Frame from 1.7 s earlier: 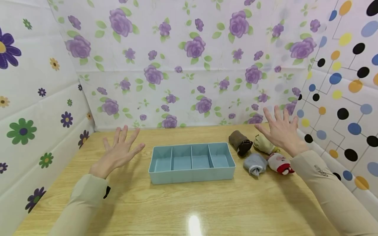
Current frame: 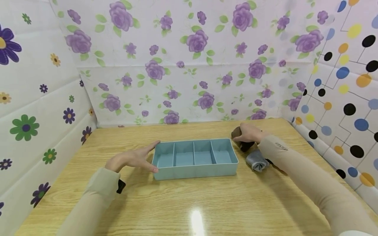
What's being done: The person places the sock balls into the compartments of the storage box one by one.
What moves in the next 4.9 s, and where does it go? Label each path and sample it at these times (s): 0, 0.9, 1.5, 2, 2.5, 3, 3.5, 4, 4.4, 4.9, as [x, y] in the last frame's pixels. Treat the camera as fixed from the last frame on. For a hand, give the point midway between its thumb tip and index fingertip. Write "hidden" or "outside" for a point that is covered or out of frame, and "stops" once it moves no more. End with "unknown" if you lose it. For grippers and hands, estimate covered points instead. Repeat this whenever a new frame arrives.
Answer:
brown sock ball: [241, 140] [241, 133] [233, 135] [225, 145] [224, 149] [225, 150] [224, 154] stops
right hand: [234, 134] [234, 126] [225, 126] [217, 136] [217, 139] [216, 143] [216, 148] [218, 147] [236, 135] [246, 157]

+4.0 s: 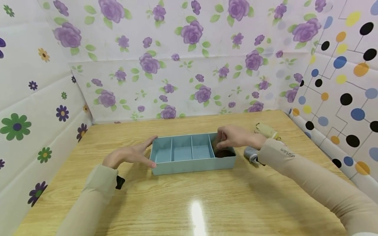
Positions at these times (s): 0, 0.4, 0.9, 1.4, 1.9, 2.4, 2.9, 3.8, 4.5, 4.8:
gray sock ball: [252, 155] [252, 155] [253, 153] [250, 146] [237, 132] [214, 133] [201, 140] [201, 151] stops
white and red sock ball: [277, 153] [277, 153] [277, 153] [277, 153] [277, 153] [277, 153] [277, 153] [277, 153] [276, 153] [269, 148]
right hand: [216, 141] [234, 129] [243, 150] [242, 142] [230, 129] [207, 131] [194, 138] [241, 132] [264, 149] [260, 144]

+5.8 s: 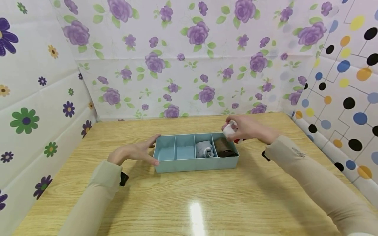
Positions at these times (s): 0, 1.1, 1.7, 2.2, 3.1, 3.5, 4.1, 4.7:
white and red sock ball: [232, 132] [189, 138] [182, 144] [183, 145] [183, 149] stops
right hand: [224, 130] [183, 137] [178, 139] [179, 141] [182, 140] [206, 121] [251, 124] [256, 132]

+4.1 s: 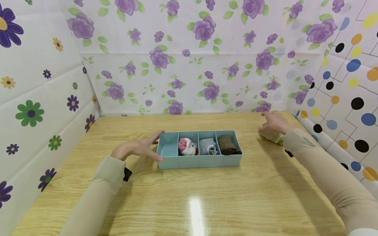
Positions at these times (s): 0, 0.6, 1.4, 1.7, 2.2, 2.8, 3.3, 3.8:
pale yellow sock ball: [272, 134] [272, 134] [256, 124] [243, 120] [221, 119] [190, 124] [171, 128] [163, 132]
right hand: [255, 122] [261, 130] [245, 121] [234, 117] [212, 118] [184, 124] [166, 129] [158, 133]

